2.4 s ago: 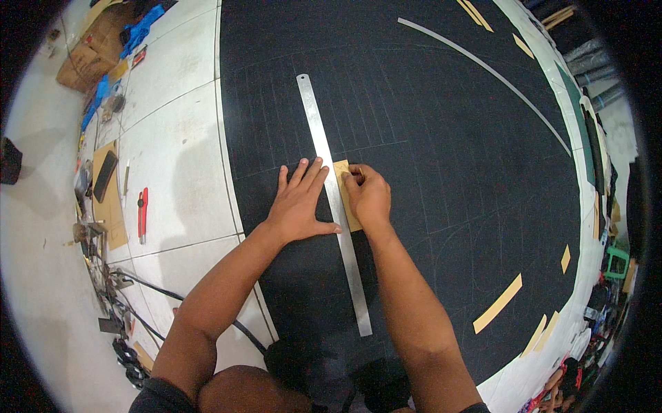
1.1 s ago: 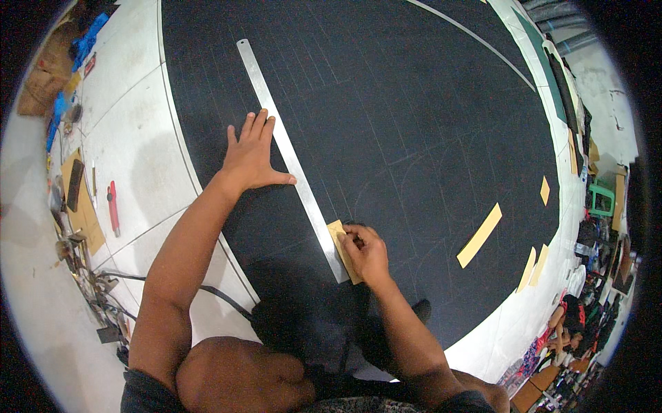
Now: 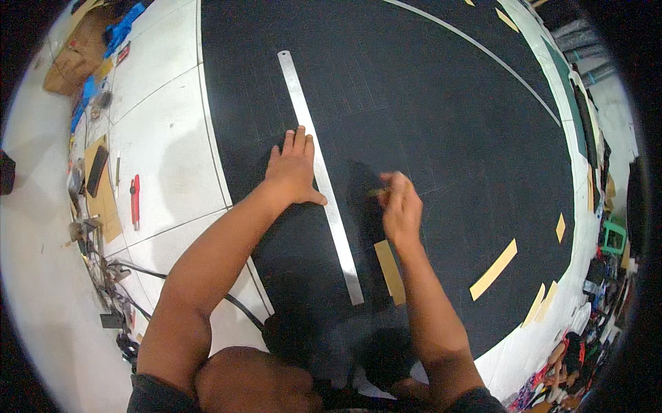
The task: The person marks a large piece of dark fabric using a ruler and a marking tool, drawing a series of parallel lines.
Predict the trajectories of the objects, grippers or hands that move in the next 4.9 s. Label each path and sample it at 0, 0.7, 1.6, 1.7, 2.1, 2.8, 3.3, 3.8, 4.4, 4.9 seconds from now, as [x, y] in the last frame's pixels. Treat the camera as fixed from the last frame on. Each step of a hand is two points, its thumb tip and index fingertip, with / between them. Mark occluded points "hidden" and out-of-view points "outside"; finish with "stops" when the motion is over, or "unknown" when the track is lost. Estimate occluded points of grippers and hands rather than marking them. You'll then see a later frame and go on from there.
yellow cardboard template strip: [390, 272] [390, 272] [390, 272] [390, 272] [390, 272] [385, 271] [368, 224] [316, 161] [315, 162] [337, 195]
thin marking pen: [379, 192] [324, 125] [367, 256] [368, 255] [356, 243] [401, 252] [389, 199] [330, 138] [329, 139] [359, 173]
left hand: [320, 203]/[306, 135] [322, 204]/[310, 137] [321, 202]/[309, 134] [322, 203]/[309, 134] [322, 203]/[309, 134] [323, 200]/[303, 132] [311, 204]/[293, 136] [310, 203]/[297, 136] stops
right hand: [395, 175]/[383, 178] [324, 127]/[325, 122] [363, 259]/[362, 252] [363, 259]/[361, 252] [356, 245]/[353, 238] [391, 256]/[402, 249] [375, 199]/[379, 196] [320, 145]/[328, 137] [318, 146]/[327, 136] [345, 183]/[349, 172]

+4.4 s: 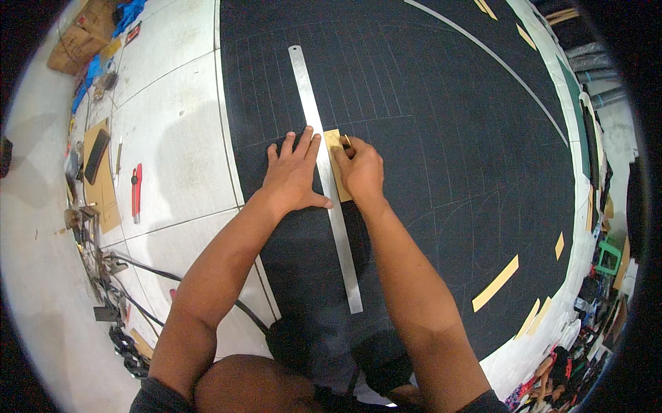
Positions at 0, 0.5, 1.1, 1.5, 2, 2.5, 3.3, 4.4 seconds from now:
yellow cardboard template strip: [337, 166] [362, 208] [373, 298] [371, 301] [372, 301] [403, 291] [398, 286] [398, 286]
thin marking pen: [348, 141] [376, 180] [375, 281] [373, 281] [373, 281] [409, 270] [360, 272] [326, 143]
right hand: [336, 148]/[345, 138] [362, 189]/[365, 178] [366, 279]/[370, 267] [364, 279]/[367, 268] [364, 280]/[367, 267] [400, 273]/[398, 267] [358, 275]/[359, 268] [330, 158]/[330, 150]

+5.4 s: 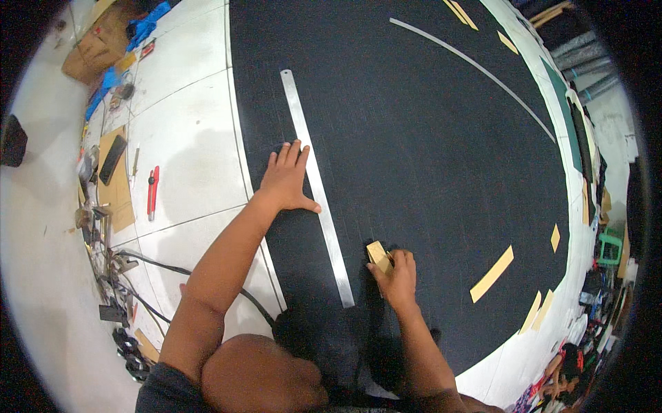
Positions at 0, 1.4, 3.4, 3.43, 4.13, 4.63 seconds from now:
yellow cardboard template strip: [381, 263] [320, 164] [352, 282] [352, 281] [373, 274] [373, 274]
thin marking pen: [391, 256] [334, 151] [359, 274] [359, 273] [408, 247] [328, 144]
right hand: [374, 265]/[390, 251] [323, 156]/[329, 150] [350, 270]/[355, 261] [350, 270]/[355, 261] [402, 246]/[404, 240] [326, 144]/[327, 140]

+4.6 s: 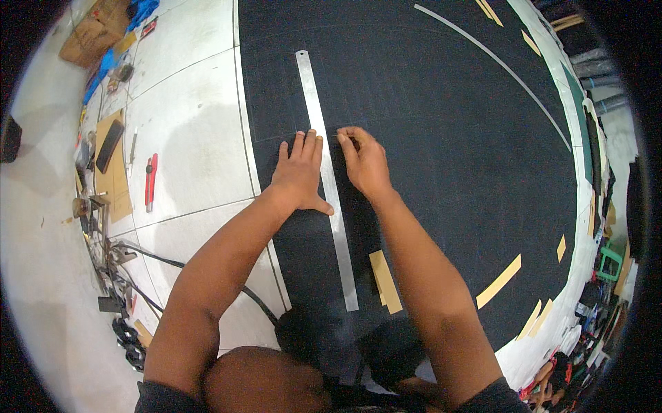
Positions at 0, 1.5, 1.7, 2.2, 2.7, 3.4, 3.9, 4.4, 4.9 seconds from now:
steel ruler: [328, 178] [327, 180] [328, 180] [322, 180] [314, 181] [315, 177] [315, 177] [315, 177] [317, 185]
yellow cardboard template strip: [385, 281] [385, 281] [385, 281] [385, 281] [378, 277] [325, 165] [322, 165] [324, 165] [356, 226]
thin marking pen: [344, 135] [348, 228] [330, 147] [410, 231] [393, 253] [342, 142] [336, 145] [337, 145] [382, 195]
left hand: [327, 212]/[317, 137] [326, 211]/[316, 135] [327, 213]/[317, 137] [323, 212]/[313, 137] [314, 211]/[300, 138] [316, 210]/[303, 141] unknown
right hand: [343, 136]/[344, 130] [355, 242]/[347, 233] [334, 157]/[331, 150] [407, 238]/[401, 230] [381, 260]/[390, 259] [331, 150]/[337, 145] [325, 150]/[331, 146] [325, 150]/[331, 145] [359, 204]/[363, 195]

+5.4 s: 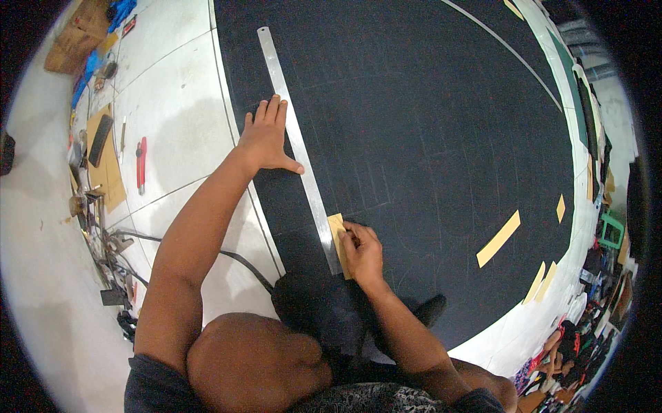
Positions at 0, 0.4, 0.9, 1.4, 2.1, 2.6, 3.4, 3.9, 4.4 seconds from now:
yellow cardboard template strip: [340, 247] [340, 248] [340, 248] [338, 247] [362, 213] stops
thin marking pen: [353, 237] [351, 237] [351, 238] [351, 237] [384, 211] [337, 227] [298, 113] [297, 102] [358, 222]
right hand: [342, 233]/[346, 223] [342, 232]/[344, 223] [341, 233]/[343, 223] [341, 232]/[345, 223] [391, 204]/[382, 198] [337, 230]/[336, 223] [301, 120]/[298, 115] [301, 106]/[299, 101] [357, 216]/[350, 211]

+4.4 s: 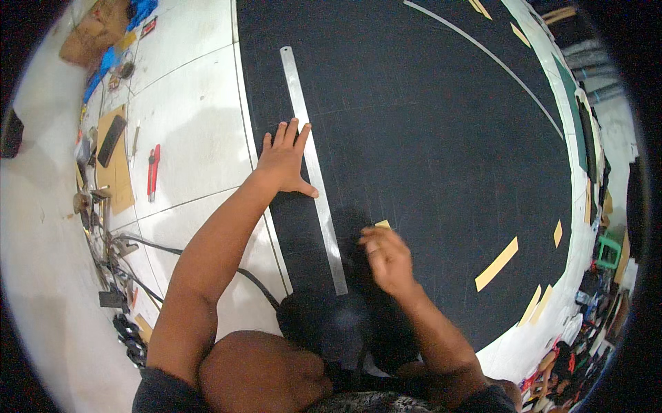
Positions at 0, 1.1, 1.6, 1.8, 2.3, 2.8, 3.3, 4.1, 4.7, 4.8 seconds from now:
steel ruler: [313, 168] [309, 184] [309, 184] [303, 176] [299, 166] [298, 163] [299, 163] [303, 167] [303, 178] [303, 179]
yellow cardboard template strip: [384, 225] hidden [410, 258] [389, 253] [333, 177] [306, 150] [308, 149] [316, 158] [339, 271] [339, 271]
thin marking pen: [371, 246] [380, 149] [400, 218] [390, 241] [354, 163] [325, 136] [326, 138] [335, 141] [356, 258] [356, 260]
left hand: [312, 198]/[305, 126] [242, 242]/[230, 192] [285, 189]/[269, 136] [303, 192]/[283, 133] [308, 192]/[293, 132] [308, 196]/[293, 135] [305, 197]/[292, 135] [306, 195]/[296, 134] [304, 201]/[292, 130] [305, 201]/[291, 130]
right hand: [370, 241]/[364, 235] [369, 152]/[367, 156] [385, 226]/[398, 224] [377, 250]/[389, 243] [343, 164]/[349, 156] [313, 140]/[322, 134] [313, 140]/[322, 136] [322, 147]/[330, 142] [346, 256]/[349, 248] [345, 257]/[348, 249]

